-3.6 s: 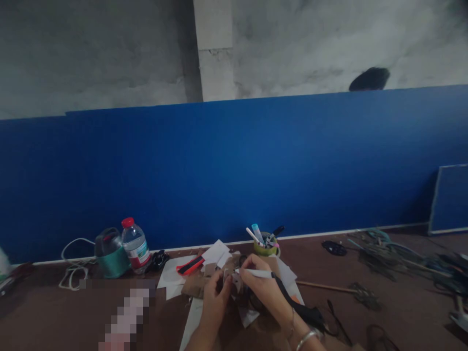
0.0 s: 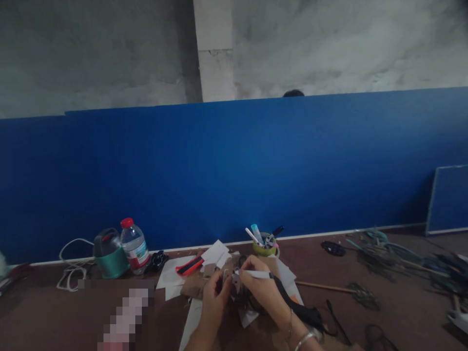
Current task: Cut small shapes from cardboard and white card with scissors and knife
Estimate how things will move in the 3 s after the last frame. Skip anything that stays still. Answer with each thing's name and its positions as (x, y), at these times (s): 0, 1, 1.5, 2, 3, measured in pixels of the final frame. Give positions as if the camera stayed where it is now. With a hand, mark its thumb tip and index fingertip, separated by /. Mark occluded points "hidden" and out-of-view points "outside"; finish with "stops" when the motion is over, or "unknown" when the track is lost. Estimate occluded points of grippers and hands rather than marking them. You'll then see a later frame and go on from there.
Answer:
right hand: (244, 272)/(245, 275) (244, 271)/(244, 275) (244, 273)/(245, 276) (245, 273)/(246, 277) (239, 273)/(237, 269)

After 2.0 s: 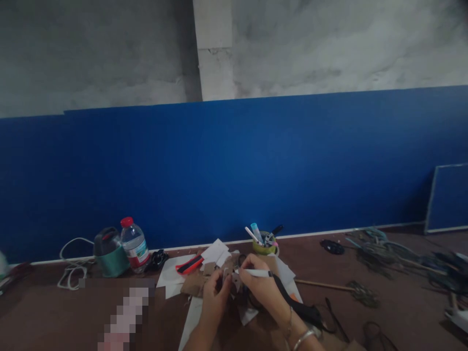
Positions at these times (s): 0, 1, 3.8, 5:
white marker pen: (256, 273) (253, 274) (249, 278) (230, 329)
round white card cutout with drawn markings: (234, 276) (232, 273) (224, 267) hidden
left hand: (231, 274)/(233, 279) (226, 271)/(227, 272) (220, 269)/(220, 264) unknown
right hand: (244, 272)/(246, 275) (238, 272)/(237, 268) (232, 285)/(233, 260) (233, 332)/(215, 312)

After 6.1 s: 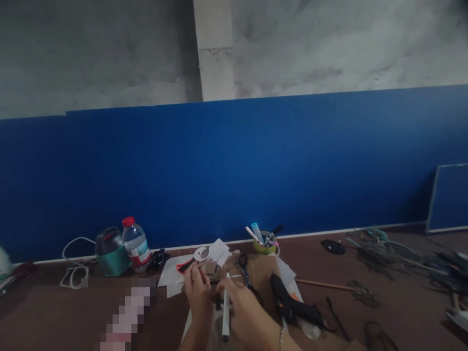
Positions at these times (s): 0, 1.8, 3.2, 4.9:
white marker pen: (226, 312) (243, 283) (230, 302) hidden
round white card cutout with drawn markings: (202, 253) hidden (224, 260) (223, 267)
right hand: (232, 313)/(217, 295) (232, 281)/(232, 285) (223, 299)/(216, 290) unknown

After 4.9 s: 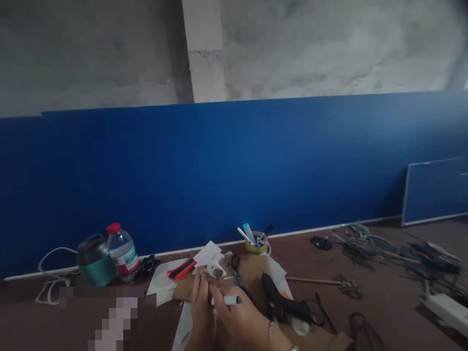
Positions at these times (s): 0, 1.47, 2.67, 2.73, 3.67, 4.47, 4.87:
white marker pen: hidden (226, 305) (233, 313) stops
round white card cutout with drawn markings: (215, 270) (212, 265) (220, 261) (223, 262) (228, 269) stops
left hand: (207, 283)/(206, 276) (206, 265)/(207, 271) (209, 269)/(212, 270) (211, 270)/(214, 270) (224, 276)/(222, 271) stops

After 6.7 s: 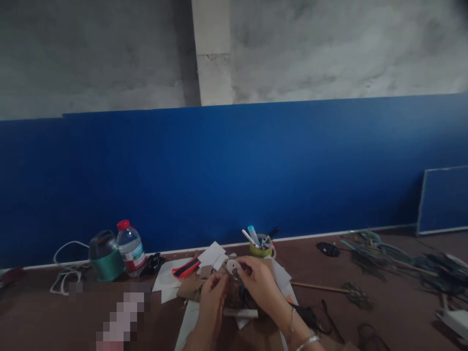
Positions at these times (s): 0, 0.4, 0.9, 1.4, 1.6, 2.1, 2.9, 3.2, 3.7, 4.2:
round white card cutout with drawn markings: (233, 267) (236, 266) (232, 270) (231, 271) (232, 268) (231, 268) (232, 265) (233, 266) (231, 266) (235, 258)
left hand: (227, 276)/(224, 283) (227, 274)/(224, 268) (231, 277)/(231, 274) unknown

